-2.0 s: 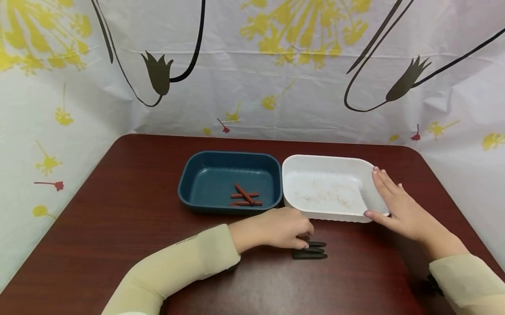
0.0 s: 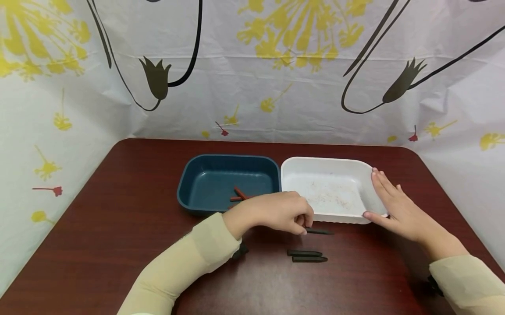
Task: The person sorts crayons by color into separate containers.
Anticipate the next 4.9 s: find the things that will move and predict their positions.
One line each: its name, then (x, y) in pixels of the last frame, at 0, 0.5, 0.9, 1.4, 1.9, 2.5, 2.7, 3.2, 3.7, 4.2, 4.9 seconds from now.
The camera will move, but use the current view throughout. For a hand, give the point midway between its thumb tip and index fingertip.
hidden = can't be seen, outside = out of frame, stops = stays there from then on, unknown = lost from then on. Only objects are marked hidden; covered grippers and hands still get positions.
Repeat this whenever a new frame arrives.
black crayon: (316, 232) (322, 206) (319, 199) (316, 208) hidden hidden hidden hidden hidden hidden hidden
black crayon: (305, 253) (305, 253) (305, 253) (305, 253) (305, 253) (305, 253) (305, 253) (308, 253) (309, 259) (314, 253) (315, 227)
left hand: (312, 232) (316, 210) (315, 203) (317, 205) (321, 208) (323, 240) (317, 249) (307, 258) (310, 262) (313, 255) (315, 229)

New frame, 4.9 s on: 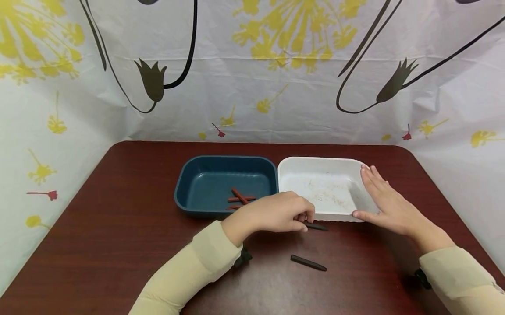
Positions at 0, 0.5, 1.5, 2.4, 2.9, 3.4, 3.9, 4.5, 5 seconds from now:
black crayon: (312, 226) (308, 201) (306, 208) stops
black crayon: (309, 262) (309, 262) (309, 262) (309, 262) (309, 262) (313, 264) (312, 263) (308, 261) (308, 241)
left hand: (313, 227) (310, 204) (312, 200) (317, 222) (321, 246) (312, 261) (306, 264) (301, 256) (302, 241)

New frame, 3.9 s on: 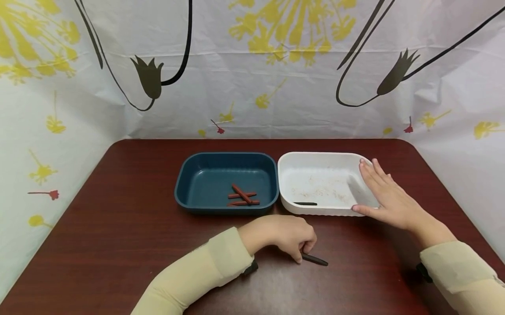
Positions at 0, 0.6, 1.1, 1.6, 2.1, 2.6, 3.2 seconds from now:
black crayon: (312, 258) (308, 256) (308, 237) (309, 215) (310, 198) (313, 190) (312, 195)
left hand: (306, 259) (301, 251) (301, 236) (302, 216) (304, 200) (309, 194) (308, 196)

